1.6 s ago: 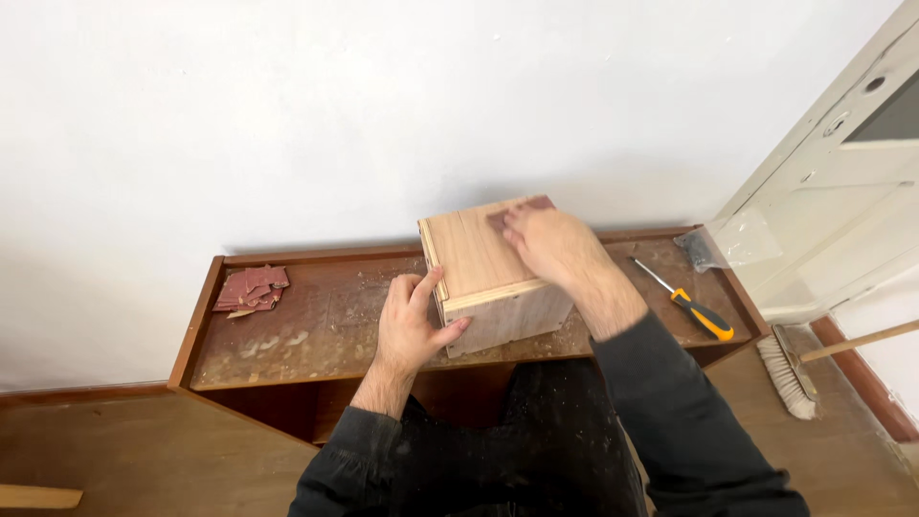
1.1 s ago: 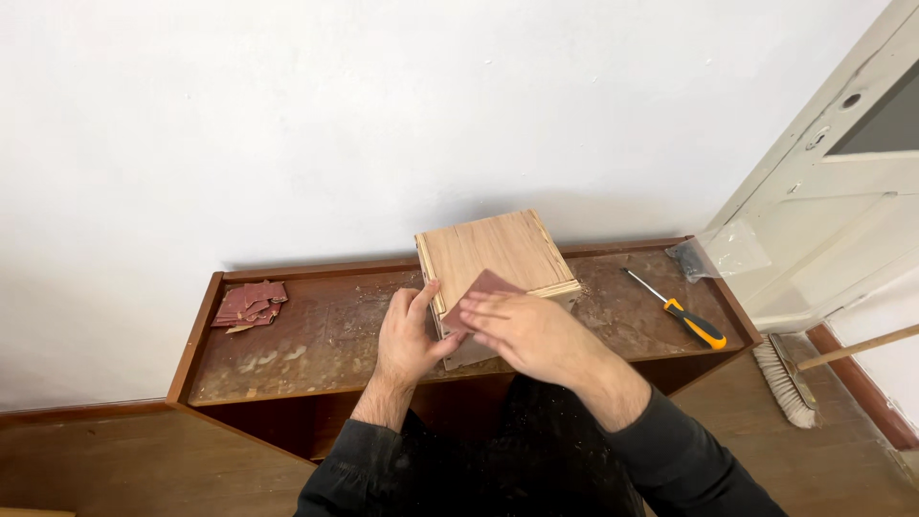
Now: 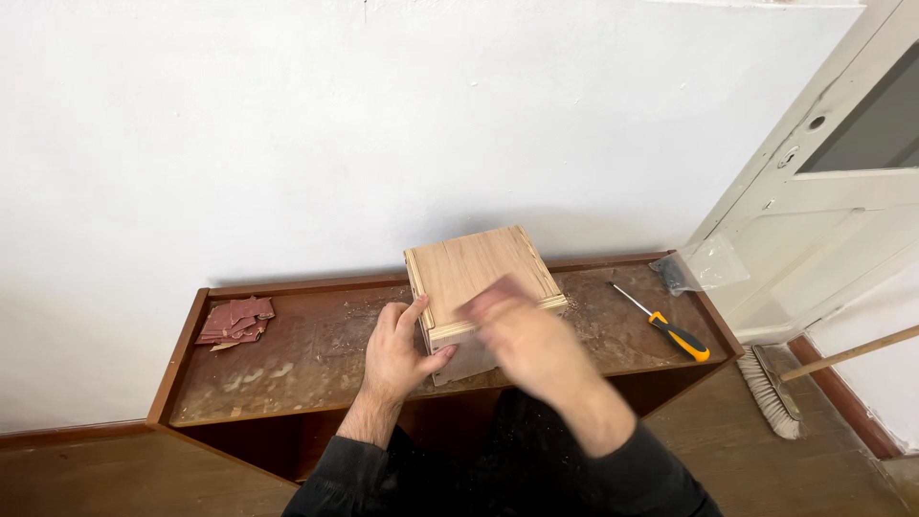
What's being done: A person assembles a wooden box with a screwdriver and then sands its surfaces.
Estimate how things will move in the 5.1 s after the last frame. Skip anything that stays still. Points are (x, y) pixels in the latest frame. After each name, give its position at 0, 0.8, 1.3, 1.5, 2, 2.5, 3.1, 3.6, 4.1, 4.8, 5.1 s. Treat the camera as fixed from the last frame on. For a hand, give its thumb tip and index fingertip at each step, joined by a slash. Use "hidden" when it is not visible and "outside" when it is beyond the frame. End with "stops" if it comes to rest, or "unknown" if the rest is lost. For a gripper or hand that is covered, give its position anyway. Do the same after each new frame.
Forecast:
reddish sandpaper square: (495, 303) (514, 258) (512, 222) (477, 246) (424, 260) (450, 317) (449, 295) (484, 284) (437, 277) (442, 293) (431, 294)
left hand: (451, 348)/(425, 298) (454, 345)/(424, 296) (453, 346)/(423, 297) (454, 344)/(424, 296) (470, 359)/(409, 299) (482, 371)/(421, 313) (481, 372)/(423, 314) (467, 365)/(415, 302) (466, 355)/(418, 299) stops
right hand: (485, 335)/(479, 320) (495, 276)/(495, 271) (491, 247)/(490, 241) (477, 257)/(470, 258) (425, 275)/(422, 268) (443, 345)/(440, 339) (434, 327)/(430, 308) (474, 318)/(463, 299) (423, 302)/(415, 287) (443, 312)/(435, 296) (434, 317)/(425, 301)

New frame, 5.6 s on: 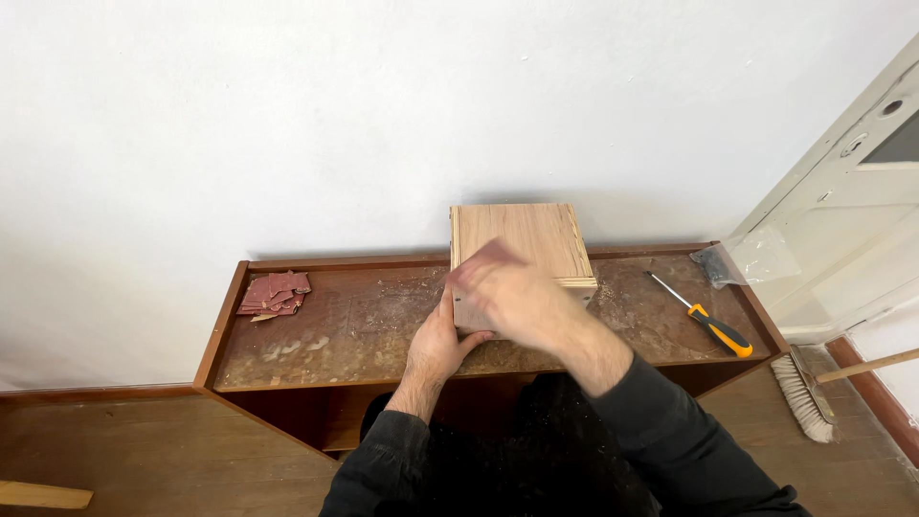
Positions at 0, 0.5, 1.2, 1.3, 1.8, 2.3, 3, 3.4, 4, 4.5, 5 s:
reddish sandpaper square: (485, 267) (531, 255) (542, 268) (570, 260) (584, 259) (548, 257) (542, 218) (497, 239) (468, 209) (465, 212) (463, 250)
right hand: (477, 294)/(471, 276) (499, 285)/(493, 273) (531, 294)/(526, 279) (541, 287)/(539, 277) (560, 288)/(557, 273) (540, 277)/(536, 270) (529, 234)/(531, 241) (490, 252)/(487, 249) (457, 224)/(453, 221) (453, 234)/(449, 229) (461, 268)/(451, 262)

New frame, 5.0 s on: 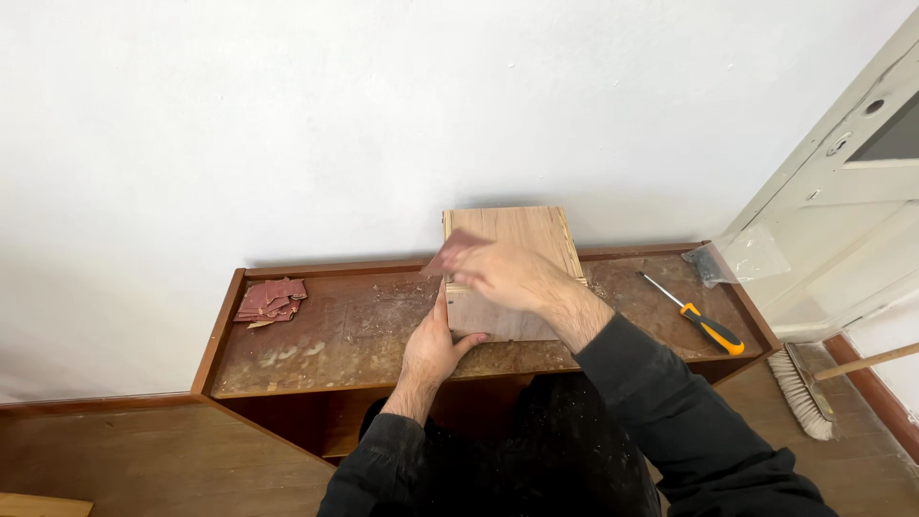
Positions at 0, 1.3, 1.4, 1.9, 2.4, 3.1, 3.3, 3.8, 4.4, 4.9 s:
reddish sandpaper square: (457, 254) (494, 253) (468, 272) (477, 274) (488, 271) (520, 281) (559, 265) (567, 244) (549, 221) (504, 240)
right hand: (455, 272)/(446, 267) (475, 280)/(474, 272) (466, 290)/(465, 286) (478, 296)/(477, 284) (484, 295)/(482, 281) (516, 308)/(511, 295) (534, 297)/(534, 286) (549, 268)/(546, 265) (537, 242)/(539, 245) (503, 253)/(507, 262)

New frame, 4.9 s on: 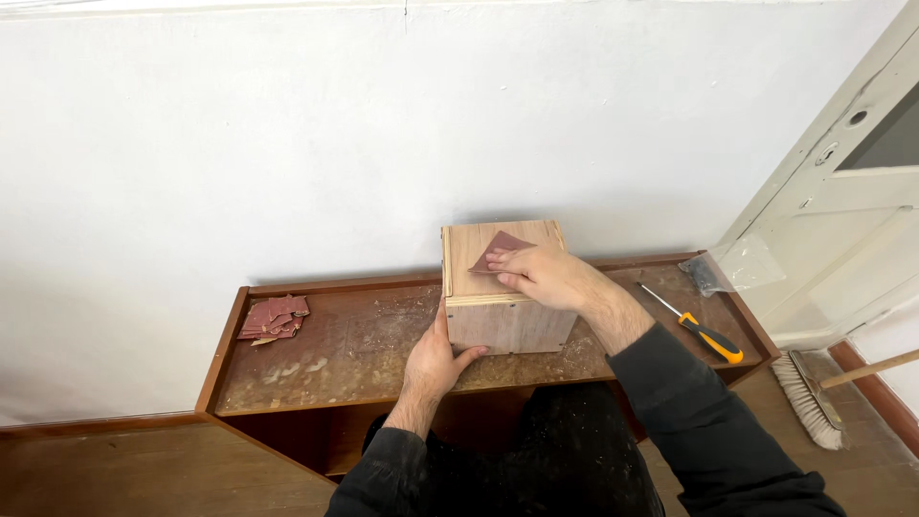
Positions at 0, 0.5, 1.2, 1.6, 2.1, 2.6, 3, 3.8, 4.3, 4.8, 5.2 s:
reddish sandpaper square: (501, 254) (529, 225) (460, 257) (447, 245) (455, 236) (465, 232) (463, 285) (477, 250) (480, 281) (496, 274) (491, 219)
right hand: (500, 267)/(504, 275) (519, 246)/(515, 245) (458, 278)/(453, 275) (442, 255)/(440, 258) (445, 260)/(447, 256) (454, 255)/(454, 243) (453, 308)/(451, 286) (465, 282)/(468, 276) (473, 298)/(473, 290) (484, 300)/(490, 290) (482, 235)/(488, 232)

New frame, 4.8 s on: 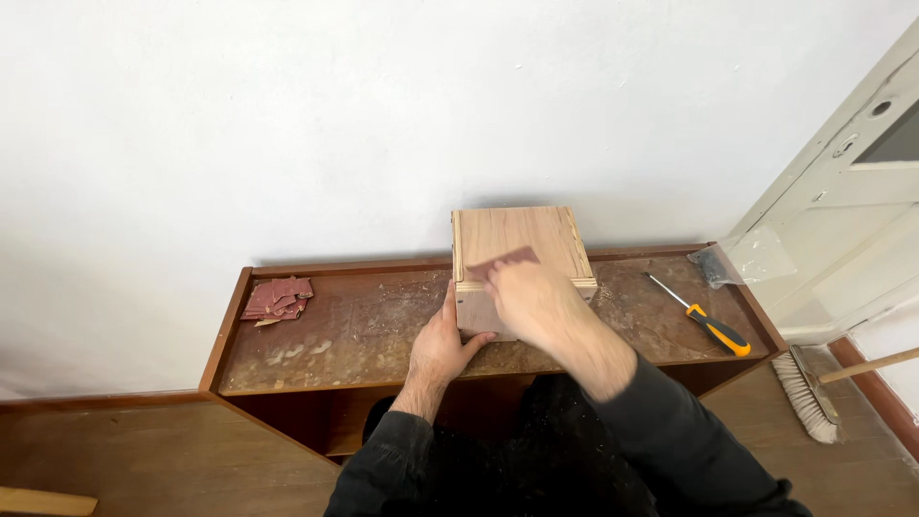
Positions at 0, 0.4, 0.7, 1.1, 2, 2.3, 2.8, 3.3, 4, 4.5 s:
reddish sandpaper square: (503, 264) (500, 208) (522, 269) (503, 275) (519, 281) (512, 286) (516, 281) (566, 280) (544, 276) (535, 273)
right hand: (491, 290)/(496, 280) (490, 225)/(496, 221) (518, 291)/(519, 281) (498, 302)/(497, 290) (506, 317)/(504, 296) (509, 312)/(512, 294) (505, 316)/(505, 294) (547, 316)/(546, 294) (525, 304)/(529, 283) (530, 292)/(529, 289)

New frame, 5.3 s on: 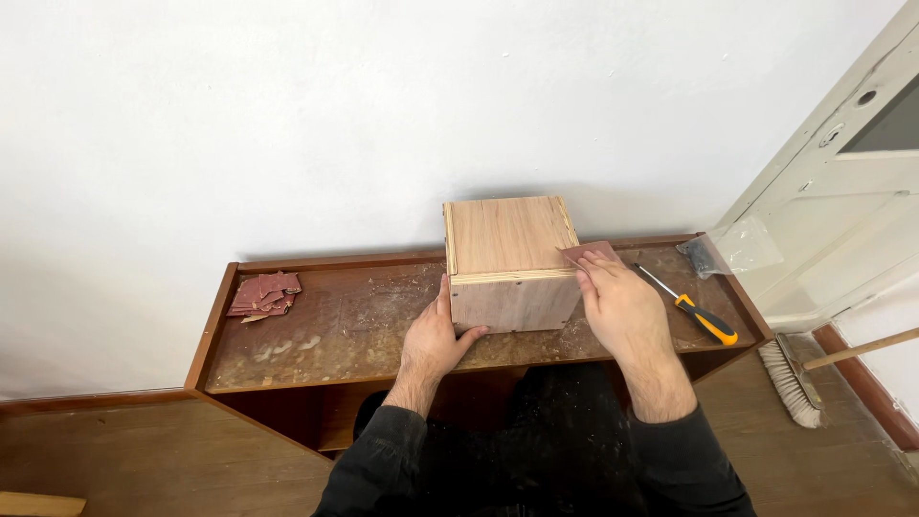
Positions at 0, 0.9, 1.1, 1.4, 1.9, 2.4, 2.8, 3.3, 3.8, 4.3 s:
reddish sandpaper square: (589, 257) (537, 218) (532, 212) (542, 198) (483, 202) (453, 238) (486, 218) (477, 257) (495, 261) (507, 263)
right hand: (567, 282)/(570, 270) (529, 237)/(527, 238) (523, 235)/(522, 233) (523, 212)/(526, 214) (483, 210)/(486, 214) (449, 256)/(453, 253) (462, 247)/(471, 236) (475, 279)/(472, 270) (483, 288)/(482, 275) (492, 294)/(492, 279)

